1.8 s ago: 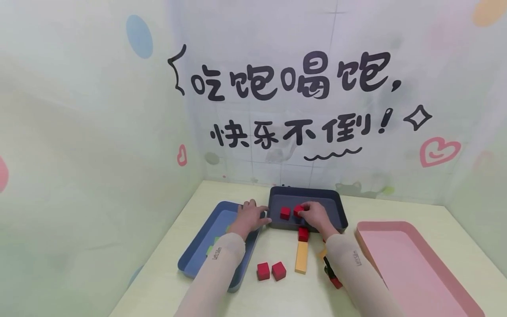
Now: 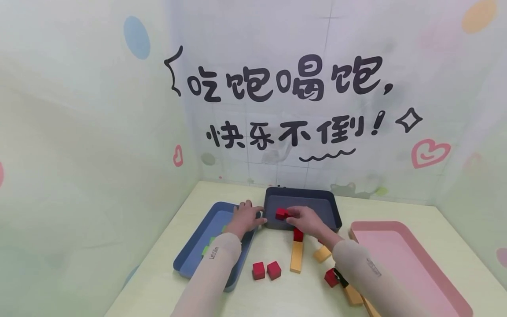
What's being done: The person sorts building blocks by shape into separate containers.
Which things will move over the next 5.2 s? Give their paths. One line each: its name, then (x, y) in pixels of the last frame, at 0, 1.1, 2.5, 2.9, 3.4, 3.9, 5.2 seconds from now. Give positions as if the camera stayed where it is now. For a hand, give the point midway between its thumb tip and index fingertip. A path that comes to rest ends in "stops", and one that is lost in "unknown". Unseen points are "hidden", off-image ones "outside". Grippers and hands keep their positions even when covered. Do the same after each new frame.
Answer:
red cube block: (274, 270) (274, 270) (273, 270) (274, 262) (276, 247) (284, 233) (311, 207)
right hand: (279, 215) (267, 247) (265, 270) (265, 261) (267, 246) (275, 231) (302, 206)

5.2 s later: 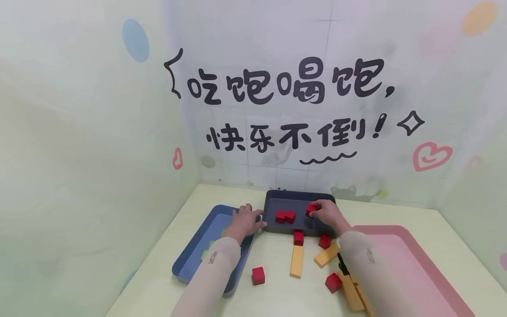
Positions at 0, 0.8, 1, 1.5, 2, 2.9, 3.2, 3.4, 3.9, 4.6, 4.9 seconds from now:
red cube block: (311, 210) (301, 216) stops
right hand: (303, 210) (295, 211) (297, 210) (294, 208) (275, 226) (254, 267) (252, 272) (251, 275) (252, 274) (256, 271) (258, 268)

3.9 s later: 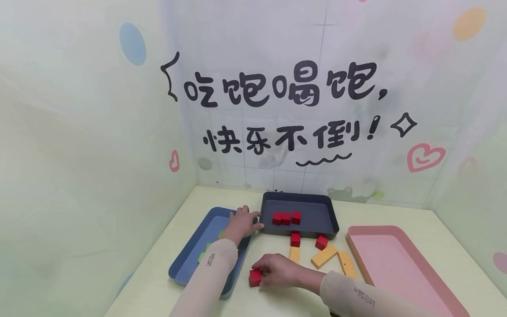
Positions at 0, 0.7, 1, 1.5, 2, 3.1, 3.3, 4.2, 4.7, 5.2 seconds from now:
red cube block: (255, 278) (258, 274) (261, 271) (265, 265) (270, 254) (300, 211) (304, 208) (309, 213) (304, 213) (304, 213)
right hand: (249, 276) (253, 272) (255, 269) (258, 263) (262, 252) (293, 210) (297, 207) (304, 214) (301, 213) (302, 209)

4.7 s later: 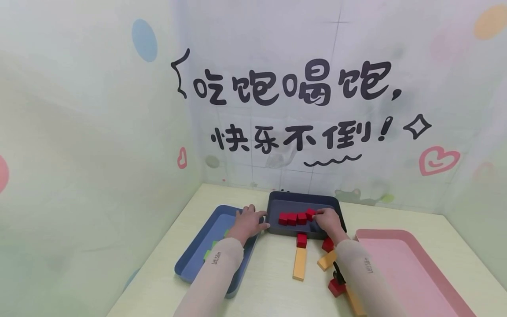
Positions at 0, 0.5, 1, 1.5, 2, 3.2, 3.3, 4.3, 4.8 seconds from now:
red cube block: (302, 240) (302, 240) (302, 240) (302, 240) (302, 240) (292, 243) (292, 243) (298, 224) (316, 214)
right hand: (308, 214) (309, 210) (305, 215) (300, 231) (297, 240) (285, 241) (285, 241) (292, 223) (309, 212)

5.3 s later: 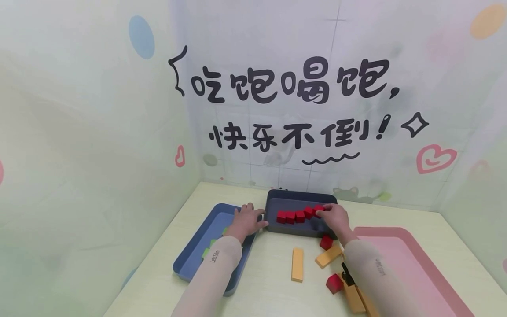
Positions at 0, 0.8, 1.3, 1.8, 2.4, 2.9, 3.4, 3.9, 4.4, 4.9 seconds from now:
red cube block: (334, 283) (334, 283) (334, 283) (334, 283) (334, 283) (333, 281) (325, 274) (323, 266) (321, 258) (323, 245)
right hand: (313, 211) (313, 214) (315, 212) (320, 234) (328, 276) (325, 279) (318, 271) (315, 262) (313, 254) (315, 242)

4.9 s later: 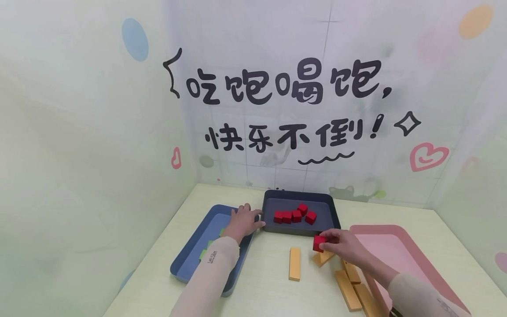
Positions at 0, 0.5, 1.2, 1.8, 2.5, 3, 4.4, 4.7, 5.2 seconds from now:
red cube block: (319, 244) (322, 225) (321, 217) (319, 219) stops
right hand: (311, 241) (316, 222) (316, 215) (314, 218) (316, 212) (322, 218) (317, 243) (317, 241) (315, 230)

